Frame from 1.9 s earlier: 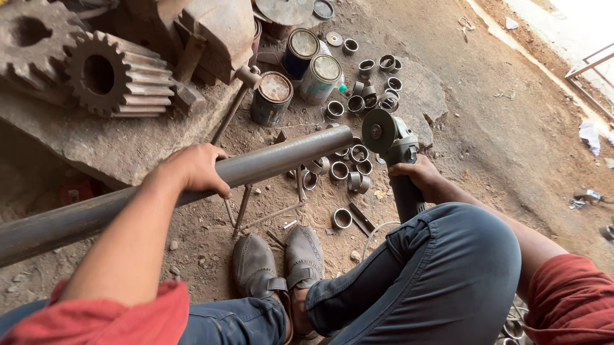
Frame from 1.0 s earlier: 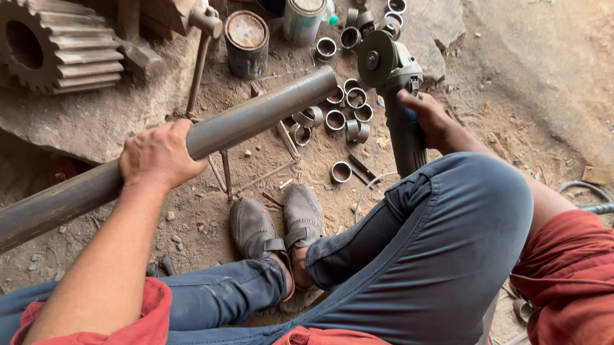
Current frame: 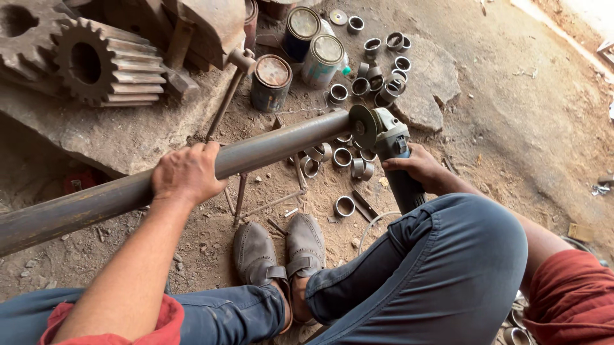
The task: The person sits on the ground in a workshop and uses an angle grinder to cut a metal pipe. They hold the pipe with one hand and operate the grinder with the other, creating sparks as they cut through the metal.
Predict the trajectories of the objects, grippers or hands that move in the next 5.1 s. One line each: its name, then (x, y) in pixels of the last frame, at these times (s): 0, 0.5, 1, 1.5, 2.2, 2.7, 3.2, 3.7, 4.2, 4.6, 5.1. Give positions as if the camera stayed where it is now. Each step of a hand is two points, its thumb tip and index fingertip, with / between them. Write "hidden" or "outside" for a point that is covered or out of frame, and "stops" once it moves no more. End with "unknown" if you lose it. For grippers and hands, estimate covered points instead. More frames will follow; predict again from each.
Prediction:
long steel pipe: (180, 176) (175, 183) (168, 182) (167, 184) (222, 156) (220, 163) (180, 177) (176, 171) (165, 173) (155, 175) (201, 159)
angle grinder: (393, 153) (394, 155) (391, 155) (394, 155) (409, 178) (402, 184) (410, 183) (410, 186) (412, 186) (410, 188) (410, 191)
left hand: (221, 181)/(208, 159) (218, 169)/(217, 143) (216, 192)/(201, 158) (202, 174)/(208, 148) (201, 177)/(203, 137) (180, 188)/(181, 144) (136, 207)/(116, 161) (130, 193)/(119, 154) (125, 209)/(120, 160) (95, 203)/(111, 173) (189, 185)/(177, 130)
right hand: (385, 166)/(387, 156) (384, 166)/(388, 157) (381, 166)/(386, 158) (383, 163)/(385, 157) (399, 181)/(389, 189) (398, 189)/(380, 194) (397, 196)/(388, 200) (387, 207)/(402, 206) (383, 205)/(397, 209) stops

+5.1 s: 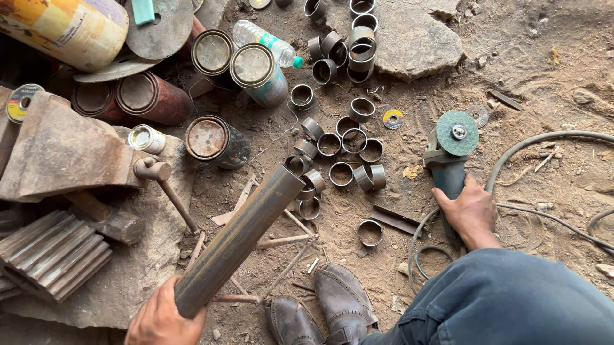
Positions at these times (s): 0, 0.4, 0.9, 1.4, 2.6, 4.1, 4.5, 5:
long steel pipe: (206, 276) (201, 280) (196, 287) (200, 280) (202, 279) (205, 271) (214, 272) (214, 272)
left hand: (208, 306)/(171, 271) (198, 321)/(196, 285) (197, 318)/(181, 281) (213, 300)/(182, 267) (205, 312)/(193, 290) (213, 306)/(208, 284) (194, 340)/(170, 278) outside/(216, 310)
right hand: (434, 191)/(464, 178) (435, 202)/(477, 169) (480, 284)/(469, 202) outside outside outside outside/(260, 341) (335, 239)/(338, 222)

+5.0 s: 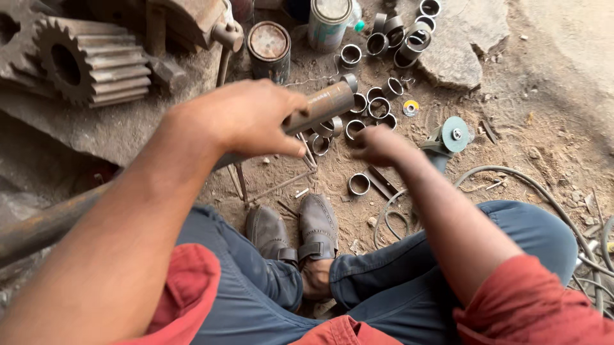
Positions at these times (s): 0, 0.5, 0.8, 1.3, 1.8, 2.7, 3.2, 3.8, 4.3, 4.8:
left hand: (296, 154)/(298, 118) (284, 149)/(291, 110) (274, 152)/(279, 109) (280, 165)/(293, 116) (276, 165)/(287, 121) (279, 164)/(289, 122) (281, 161)/(289, 119) (279, 162)/(286, 120) (276, 161)/(284, 125) (270, 163)/(278, 125)
right hand: (352, 156)/(355, 148) (357, 155)/(361, 143) (352, 145)/(356, 133) (444, 60)/(448, 35) (437, 116)/(433, 83) (456, 113)/(449, 81) (451, 115)/(447, 80) stops

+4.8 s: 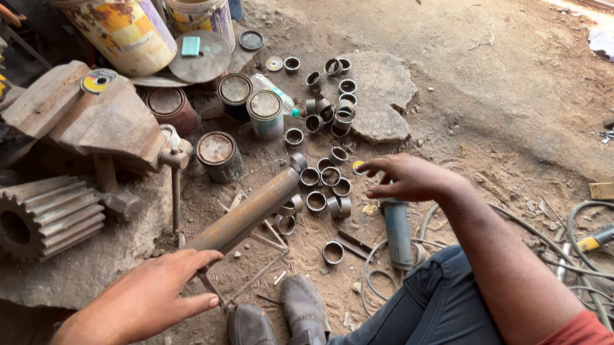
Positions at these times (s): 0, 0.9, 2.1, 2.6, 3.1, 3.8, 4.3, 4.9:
left hand: (214, 301)/(216, 256) (215, 294)/(216, 250) (215, 288)/(212, 243) (214, 291)/(209, 243) (210, 293)/(204, 249) stops

